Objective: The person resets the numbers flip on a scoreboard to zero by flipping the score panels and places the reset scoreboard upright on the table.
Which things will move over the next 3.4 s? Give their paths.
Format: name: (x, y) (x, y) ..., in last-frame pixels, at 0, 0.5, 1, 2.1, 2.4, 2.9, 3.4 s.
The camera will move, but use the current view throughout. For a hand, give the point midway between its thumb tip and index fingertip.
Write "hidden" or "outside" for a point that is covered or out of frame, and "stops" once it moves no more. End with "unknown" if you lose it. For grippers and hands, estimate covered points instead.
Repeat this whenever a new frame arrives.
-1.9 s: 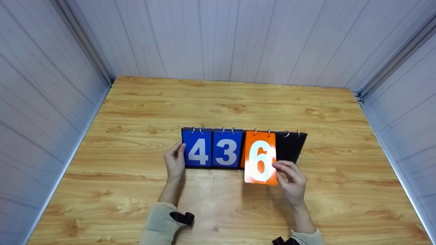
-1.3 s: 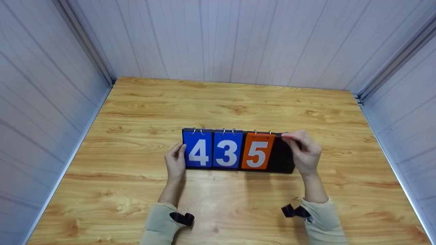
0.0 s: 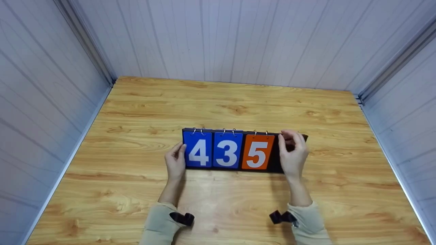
orange 5/4 score card: (258, 152) (258, 152) (256, 152) (258, 159) (262, 159) (270, 127) (263, 108)
right hand: (278, 132) (268, 152) (261, 161) (269, 170) (273, 169) (283, 125) (274, 97)

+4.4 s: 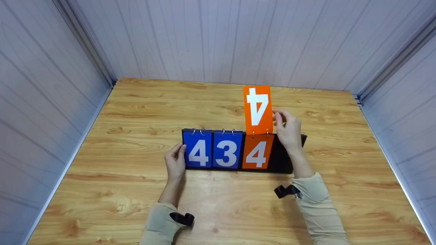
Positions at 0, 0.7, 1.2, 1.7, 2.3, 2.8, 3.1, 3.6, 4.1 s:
orange 4/3 score card: (258, 152) (258, 152) (258, 152) (256, 152) (256, 155) (256, 159) (261, 157) (271, 132) (267, 110)
right hand: (271, 112) (276, 125) (268, 152) (261, 156) (264, 161) (270, 163) (272, 162) (281, 135) (277, 106)

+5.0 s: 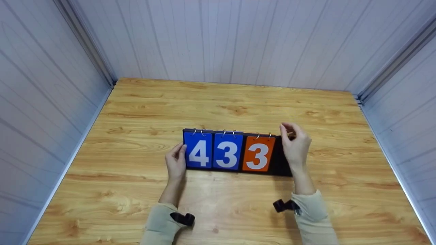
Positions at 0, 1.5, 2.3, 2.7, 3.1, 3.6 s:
orange 3/2 score card: (259, 154) (258, 157) (259, 161) (266, 141) (271, 119) (261, 115)
right hand: (280, 124) (264, 161) (272, 168) (282, 145) (282, 119) (275, 106)

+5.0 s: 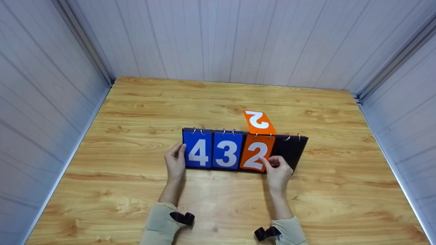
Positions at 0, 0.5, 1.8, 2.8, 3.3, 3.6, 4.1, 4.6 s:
orange 2/1 score card: (258, 153) (258, 157) (272, 120) (265, 109) (264, 109) hidden hidden hidden
right hand: (262, 157) (264, 160) (279, 120) (271, 113) (271, 111) (273, 118) (273, 144) (262, 153)

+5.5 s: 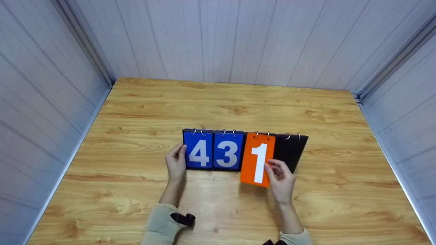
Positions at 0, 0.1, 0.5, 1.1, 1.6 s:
orange 1/0 score card: (258, 160) (258, 160) (267, 151) (269, 111) (262, 117)
right hand: (266, 161) (268, 162) (276, 153) (280, 112) (270, 111)

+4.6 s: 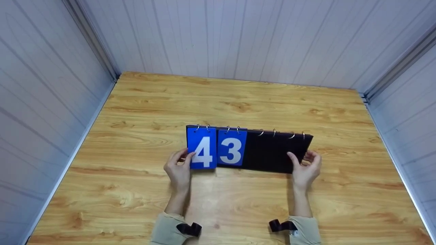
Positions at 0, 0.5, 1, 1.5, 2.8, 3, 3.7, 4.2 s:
blue 4/3 score card: (202, 148) (205, 152) (199, 141) (199, 110) hidden hidden hidden hidden
left hand: (190, 149) (184, 149) (185, 140) (187, 110) (180, 118) (177, 126) (189, 142) (186, 144)

